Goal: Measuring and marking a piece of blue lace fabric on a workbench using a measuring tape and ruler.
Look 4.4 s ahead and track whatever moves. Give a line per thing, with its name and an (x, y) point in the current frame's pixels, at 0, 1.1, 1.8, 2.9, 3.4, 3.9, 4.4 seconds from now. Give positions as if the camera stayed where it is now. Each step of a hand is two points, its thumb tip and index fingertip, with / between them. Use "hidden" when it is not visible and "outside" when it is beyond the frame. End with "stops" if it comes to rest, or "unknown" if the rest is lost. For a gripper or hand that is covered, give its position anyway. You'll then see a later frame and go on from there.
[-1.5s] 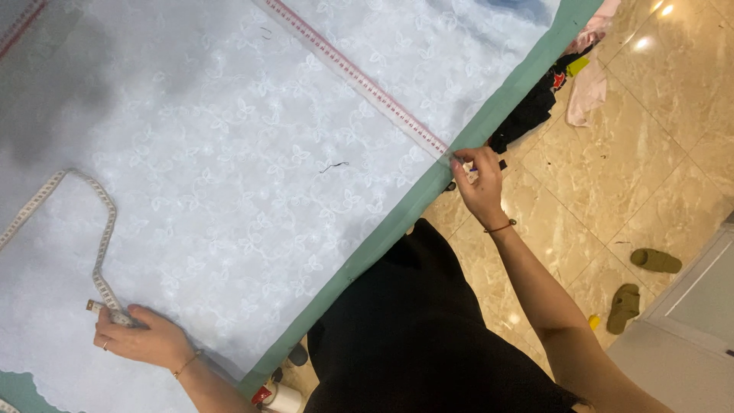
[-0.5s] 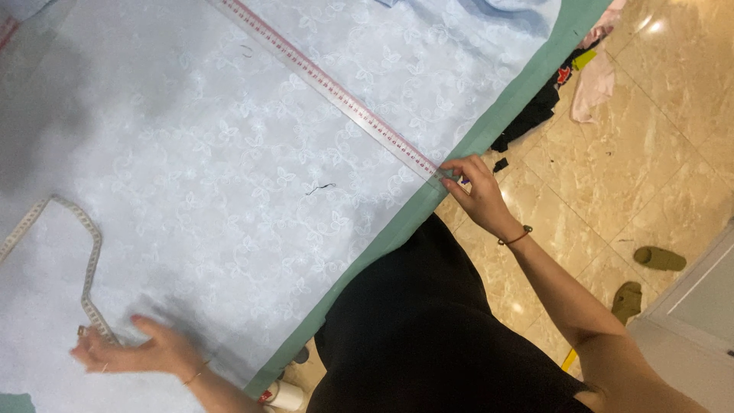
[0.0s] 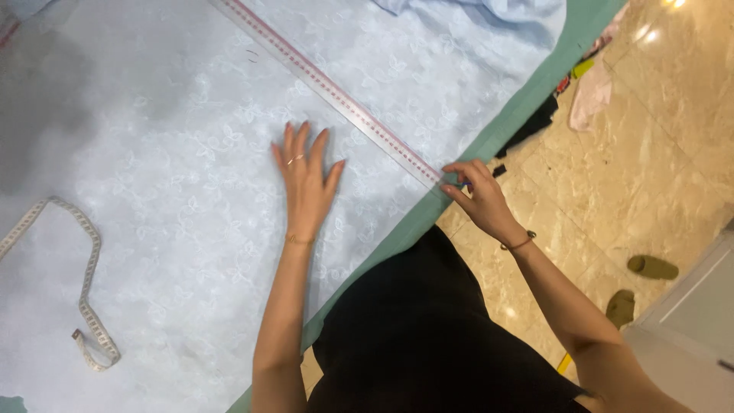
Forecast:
clear ruler with red markings: (327, 92) (324, 117) (328, 114) (342, 108) (342, 106) (335, 111) (337, 126)
thin blue pen: hidden outside outside (508, 119) (490, 116) (314, 28) outside
left hand: (344, 163)/(326, 132) (306, 98)/(257, 61) (312, 98)/(264, 60) (330, 97)/(281, 50) (330, 93)/(279, 47) (309, 91)/(253, 39) (303, 104)/(237, 33)
right hand: (443, 189)/(444, 173) outside outside (547, 93)/(512, 105) (522, 90)/(490, 104) (333, 19)/(319, 21) outside

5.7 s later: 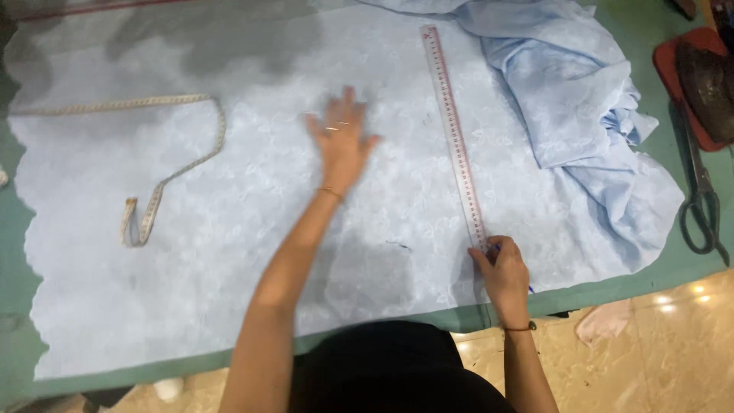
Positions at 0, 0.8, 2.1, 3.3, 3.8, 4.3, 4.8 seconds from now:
clear ruler with red markings: (461, 172) (334, 113) (203, 22) (204, 23) (199, 22) (205, 24) (205, 26)
white measuring tape: (210, 98) (118, 107) (171, 100) stops
thin blue pen: (528, 287) (451, 140) (360, 17) (411, 50) (407, 43) stops
left hand: (379, 138)/(360, 103) (270, 253)/(264, 253) (84, 42)/(41, 25) (79, 41)/(37, 24) (84, 45)/(44, 27) (93, 47)/(52, 29) (102, 57)/(66, 40)
right hand: (472, 250)/(493, 242) (390, 154)/(396, 134) (305, 42)/(306, 19) (358, 38)/(369, 25) (363, 34)/(367, 18) (367, 32)/(369, 16) (368, 37)/(369, 20)

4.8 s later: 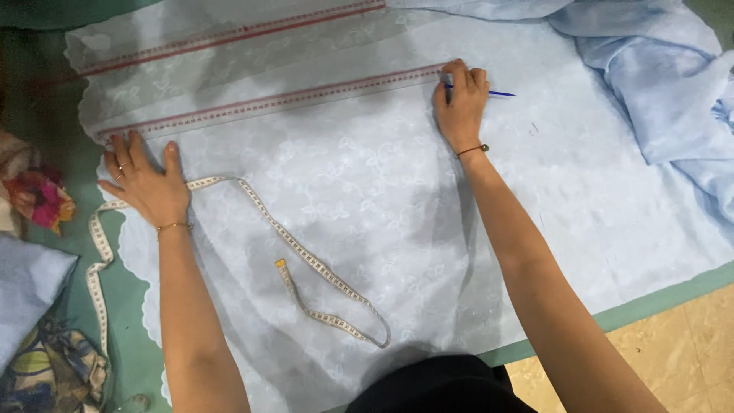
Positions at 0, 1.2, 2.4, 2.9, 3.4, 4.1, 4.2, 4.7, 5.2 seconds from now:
clear ruler with red markings: (279, 102) (272, 95) (258, 108) (266, 108) (258, 106) (403, 99) (417, 99) (420, 97) (422, 90)
thin blue pen: (490, 93) (484, 89) (72, 110) (63, 119) (212, 93) (561, 123) (569, 124) (568, 122) (571, 116)
left hand: (175, 148)/(138, 136) (154, 136)/(111, 127) (163, 130)/(102, 134) (171, 129)/(105, 128) (178, 123)/(95, 134) (323, 136)/(267, 125) (342, 142)/(289, 126) (339, 141)/(301, 119) (342, 138)/(307, 115)
right hand: (444, 88)/(447, 71) (442, 85)/(438, 72) (65, 92)/(70, 98) (49, 99)/(60, 107) (207, 71)/(225, 84) (507, 104)/(512, 90) (513, 107)/(522, 91) (506, 109)/(519, 89) (507, 107)/(519, 84)

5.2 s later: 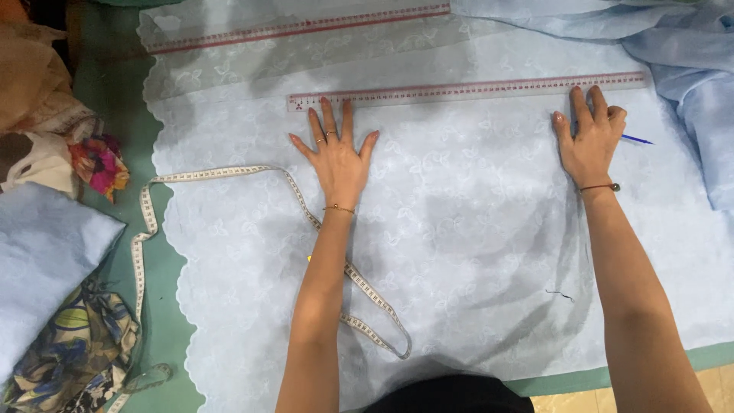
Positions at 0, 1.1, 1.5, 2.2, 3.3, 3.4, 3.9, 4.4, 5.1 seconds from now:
clear ruler with red markings: (468, 92) (468, 93) (466, 92) (460, 92) (462, 87) (463, 86) (480, 79) (469, 84) (496, 91)
thin blue pen: (628, 138) (639, 140) (646, 88) (532, 75) (406, 72) (446, 68) (546, 51) (535, 59) (623, 64)
left hand: (378, 132)/(346, 105) (376, 133)/(350, 109) (376, 134)/(349, 109) (371, 131)/(343, 105) (452, 131)/(423, 99) (454, 130)/(426, 94) (480, 116)/(450, 84) (571, 112)/(542, 80) (569, 125)/(545, 90)
right hand: (556, 120)/(574, 96) (558, 121)/(582, 92) (594, 76)/(587, 60) (471, 79)/(469, 58) (416, 46)/(414, 63) (461, 40)/(456, 57) (571, 21)/(554, 39) (547, 34)/(539, 47) (703, 44)/(689, 55)

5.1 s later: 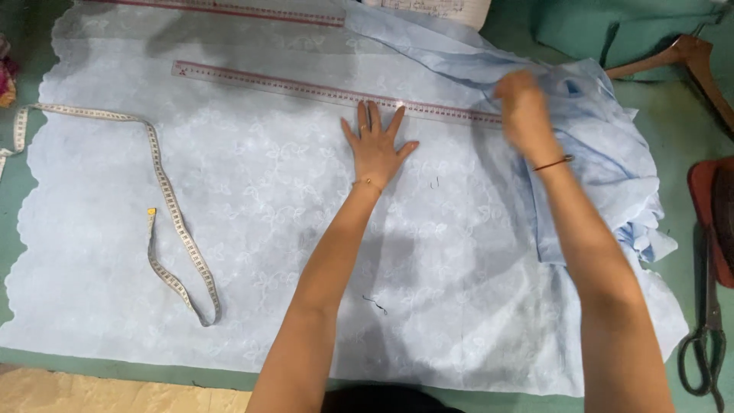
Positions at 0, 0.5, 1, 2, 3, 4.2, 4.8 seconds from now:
clear ruler with red markings: (353, 99) (298, 92) (211, 197) (35, 256) outside (32, 150) (89, 171)
white measuring tape: (147, 123) (147, 123) (126, 127) outside outside stops
thin blue pen: (448, 93) (501, 107) (450, 209) (338, 283) (303, 239) (323, 236) (353, 271)
left hand: (415, 144)/(398, 108) (299, 246)/(268, 219) (168, 305)/(147, 301) outside (83, 115)/(42, 94) (74, 78)/(32, 64) (113, 168)/(72, 138)
right hand: (505, 88)/(500, 97) (436, 118)/(446, 107) (394, 215)/(401, 212) (286, 273)/(294, 272) (252, 237)/(259, 235) (277, 232)/(280, 227) (305, 258)/(310, 255)

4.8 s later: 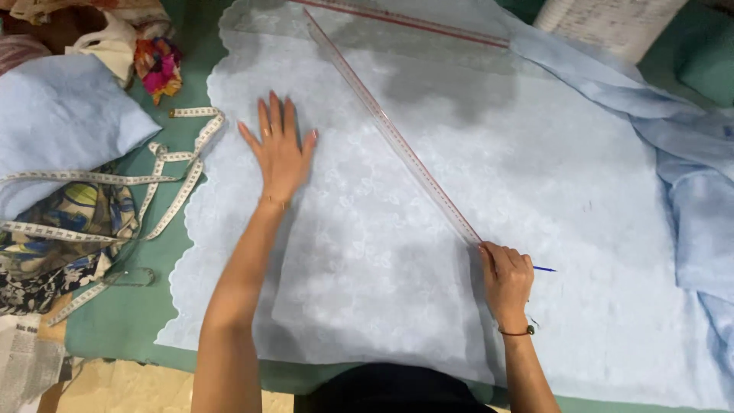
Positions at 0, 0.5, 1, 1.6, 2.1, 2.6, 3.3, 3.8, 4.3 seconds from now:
clear ruler with red markings: (396, 135) (497, 229) (635, 302) outside outside outside stops
thin blue pen: (539, 268) (614, 372) outside outside outside (671, 316) (647, 315) (621, 396) outside
black thread scrap: (534, 322) (534, 322) (534, 322) (534, 322) (534, 322) (534, 322) (534, 322) (552, 359) outside
left hand: (315, 134)/(287, 101) (357, 266)/(335, 233) (406, 310)/(384, 273) (370, 343)/(334, 316) (297, 356)/(258, 350) outside outside (487, 381)/(486, 343) (498, 390)/(496, 350)
right hand: (482, 248)/(485, 246) (549, 329)/(552, 327) (637, 408)/(641, 409) outside outside (610, 276)/(615, 277) (595, 274)/(595, 276) (552, 363)/(562, 362) outside

